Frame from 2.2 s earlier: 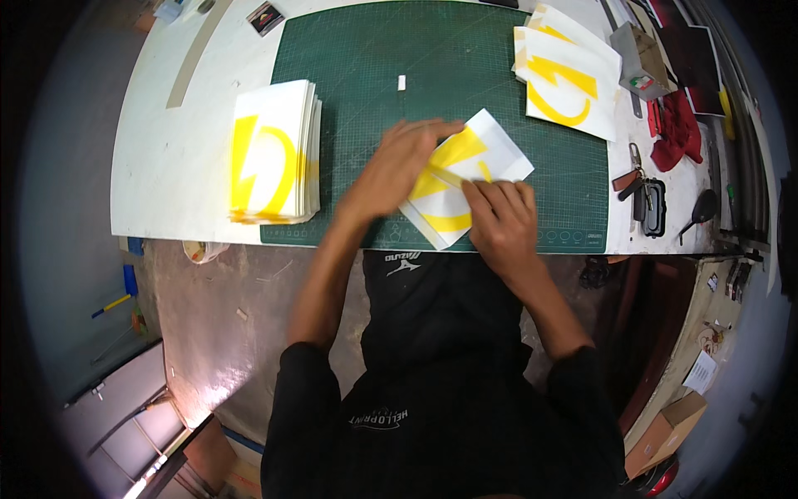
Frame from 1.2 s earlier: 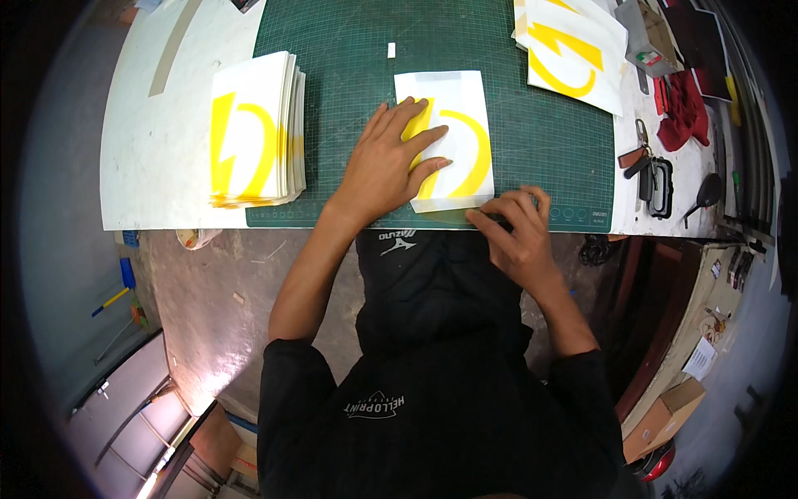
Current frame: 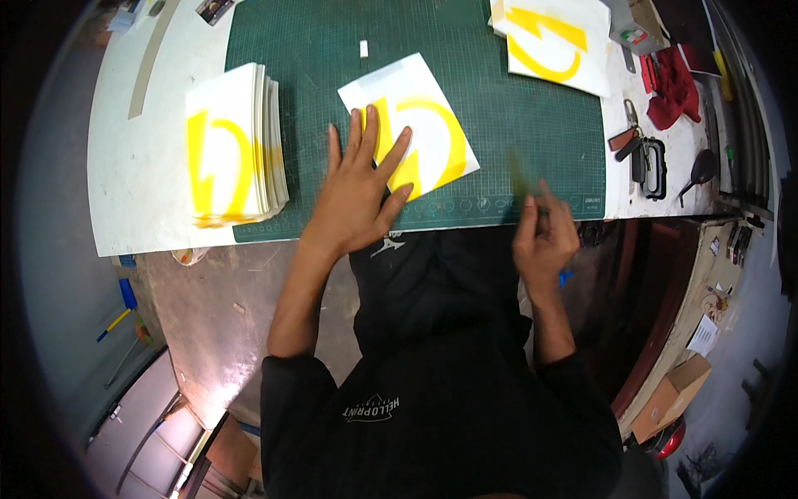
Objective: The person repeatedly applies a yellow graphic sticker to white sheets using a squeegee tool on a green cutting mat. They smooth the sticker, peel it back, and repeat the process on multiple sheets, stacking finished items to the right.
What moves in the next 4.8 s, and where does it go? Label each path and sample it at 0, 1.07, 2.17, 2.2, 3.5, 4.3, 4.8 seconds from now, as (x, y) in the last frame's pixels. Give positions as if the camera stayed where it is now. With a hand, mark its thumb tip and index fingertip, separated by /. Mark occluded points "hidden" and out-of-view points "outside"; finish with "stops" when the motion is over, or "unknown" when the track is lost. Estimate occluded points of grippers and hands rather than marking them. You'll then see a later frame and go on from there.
white paper bag with yellow logo: (411, 126) (221, 145) stops
white paper bag with yellow logo: (556, 41) (556, 41) (575, 38) (575, 37) (515, 113) (429, 173) (440, 192)
translucent plastic squeegee: (521, 182) (553, 151) stops
left hand: (412, 188)/(409, 130) (236, 221)/(233, 209) (473, 208)/(476, 185) (477, 205)/(480, 183) (380, 106)/(445, 61) (335, 168)/(358, 159) (349, 167)/(369, 164)
right hand: (527, 204)/(537, 183) (561, 134)/(577, 112) (592, 48)/(601, 78) (591, 48)/(601, 80) (504, 167)/(514, 162) (520, 162)/(520, 154) (513, 167)/(478, 156)

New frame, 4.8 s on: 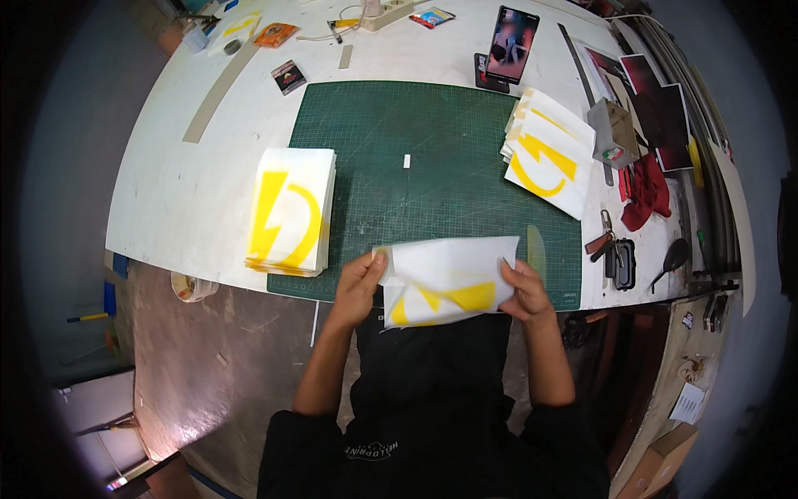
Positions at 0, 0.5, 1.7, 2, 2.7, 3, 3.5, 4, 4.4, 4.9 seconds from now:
white paper bag with yellow logo: (449, 281) (446, 271) (477, 212) (471, 214) (452, 220) (447, 223) (444, 230) (442, 231) (453, 227) (452, 230)
left hand: (381, 252)/(394, 252) (425, 259)/(433, 255) (466, 232)/(450, 200) (460, 231)/(443, 201) (423, 248)/(413, 215) (433, 273)/(444, 250) (431, 303)/(430, 262) (425, 303)/(424, 264) (424, 286)/(426, 252) (420, 268)/(416, 242)
right hand: (506, 265)/(479, 256) (490, 235)/(473, 242) (516, 222)/(514, 214) (502, 231)/(511, 227) (481, 238)/(491, 224) (497, 254)/(514, 233) (464, 295)/(467, 270) (497, 299)/(507, 278) (514, 208)/(519, 179) (503, 251)/(513, 238)

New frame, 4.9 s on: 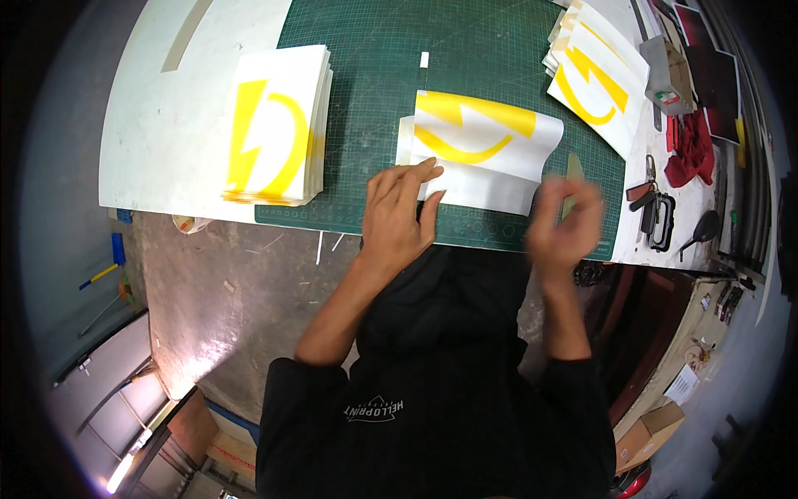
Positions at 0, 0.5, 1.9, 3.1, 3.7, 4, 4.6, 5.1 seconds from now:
translucent plastic squeegee: (574, 185) (574, 185) (574, 185) (574, 185) (578, 202) (579, 209) (509, 210) (522, 201)
left hand: (437, 192)/(435, 160) (404, 190)/(416, 170) (424, 189)/(426, 165) (432, 201)/(428, 97) (439, 214)/(420, 98) (447, 226)/(417, 110) (442, 235)/(424, 109) (443, 231)/(426, 109)
right hand: (541, 183)/(556, 170) (501, 207)/(507, 197) (450, 149)/(452, 112) (436, 136)/(435, 85) (498, 149)/(524, 117) (578, 221)/(590, 223) (509, 234)/(524, 213) (522, 228)/(532, 206)

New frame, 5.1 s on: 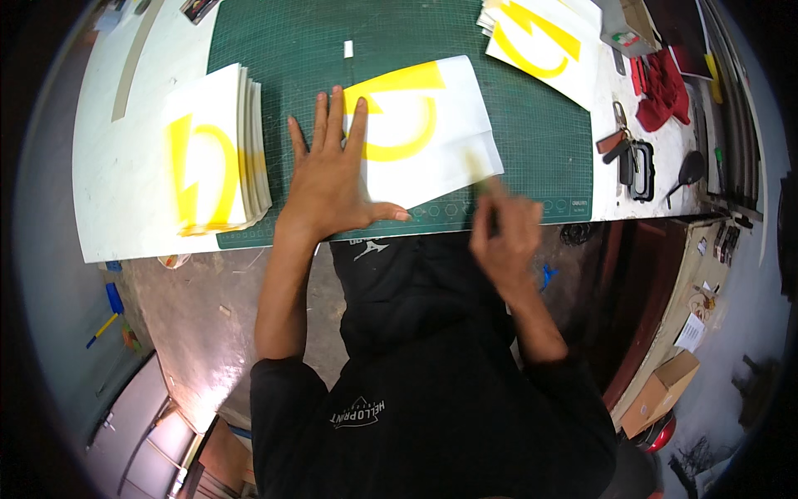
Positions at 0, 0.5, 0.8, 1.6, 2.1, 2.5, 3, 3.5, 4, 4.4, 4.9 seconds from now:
white paper bag with yellow logo: (420, 133) (418, 134) (421, 133) (424, 121) (418, 132) (417, 151) stops
translucent plastic squeegee: (480, 175) (428, 108) (425, 81) (523, 135) (524, 143) stops
left hand: (402, 221)/(359, 100) (409, 221)/(347, 98) (410, 217)/(351, 97) (381, 186)/(374, 92) (377, 174)/(389, 150) (389, 216)/(390, 181) (390, 218)/(390, 186) (388, 217)/(390, 187) (390, 216)/(389, 187) (395, 192)/(390, 180) (351, 193)/(352, 180)
right hand: (485, 202)/(490, 178) (445, 129)/(442, 102) (436, 108)/(435, 81) (525, 154)/(543, 134) (460, 167)/(453, 150) (451, 209)/(451, 187) (450, 213)/(451, 189) (450, 213)/(451, 191) (452, 213)/(452, 192) (442, 195)/(448, 183) (425, 193)/(417, 179)

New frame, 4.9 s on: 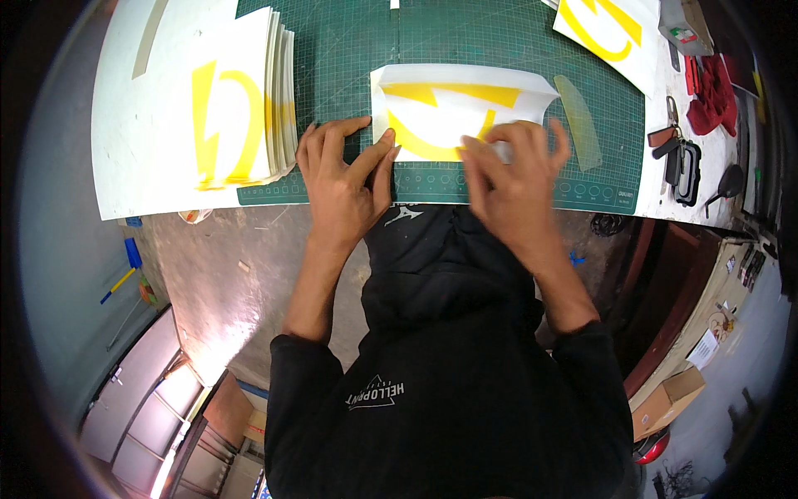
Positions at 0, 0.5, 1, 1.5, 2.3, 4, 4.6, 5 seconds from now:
white paper bag with yellow logo: (461, 114) (462, 114) (461, 113) (456, 111) (460, 114) (483, 127) (461, 106) (463, 95)
translucent plastic squeegee: (579, 121) (579, 121) (579, 121) (579, 121) (579, 121) (454, 194) (485, 200) (493, 157)
left hand: (389, 152)/(392, 138) (387, 152)/(391, 134) (388, 172)/(390, 132) (477, 188)/(471, 148) (466, 148)/(431, 82) (475, 71)/(494, 82) (470, 137)/(469, 88) (467, 175)/(480, 101)
right hand: (470, 161)/(463, 144) (535, 161)/(537, 144) (536, 161)/(537, 143) (475, 104)/(464, 70) (507, 129)/(526, 86) (464, 191)/(456, 174) (497, 212)/(489, 207) (500, 165)/(486, 143)

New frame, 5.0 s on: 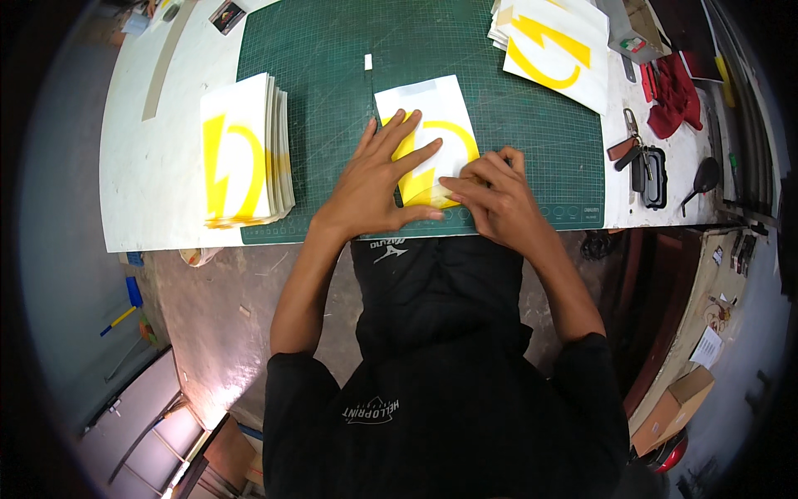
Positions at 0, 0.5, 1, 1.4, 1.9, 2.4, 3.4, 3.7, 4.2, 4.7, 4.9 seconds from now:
white paper bag with yellow logo: (428, 142) (426, 145) (220, 114) (228, 149) stops
white paper bag with yellow logo: (556, 49) (556, 49) (553, 43) (548, 50) (638, 27) (435, 143) (445, 186) (443, 183) (433, 189) (435, 189) (422, 185)
translucent plastic squeegee: (446, 191) (554, 173) (575, 178) stops
left hand: (437, 212)/(441, 145) (447, 222)/(458, 182) (198, 204)/(198, 190) (300, 210)/(284, 188) (560, 96)/(553, 67) (389, 154)/(402, 138) (365, 158)/(389, 159) (367, 170)/(387, 165) (349, 178)/(331, 161) (372, 179)/(369, 160) (377, 165)/(392, 153)
right hand: (466, 200)/(448, 182) (550, 157)/(562, 135) (552, 92)/(553, 84) (581, 58)/(582, 64) (661, 82)/(660, 85) (482, 187)/(487, 160) (513, 179)/(513, 178) (507, 171)/(493, 167) (488, 158)/(466, 160) (480, 154)/(465, 162) (476, 151)/(458, 160)

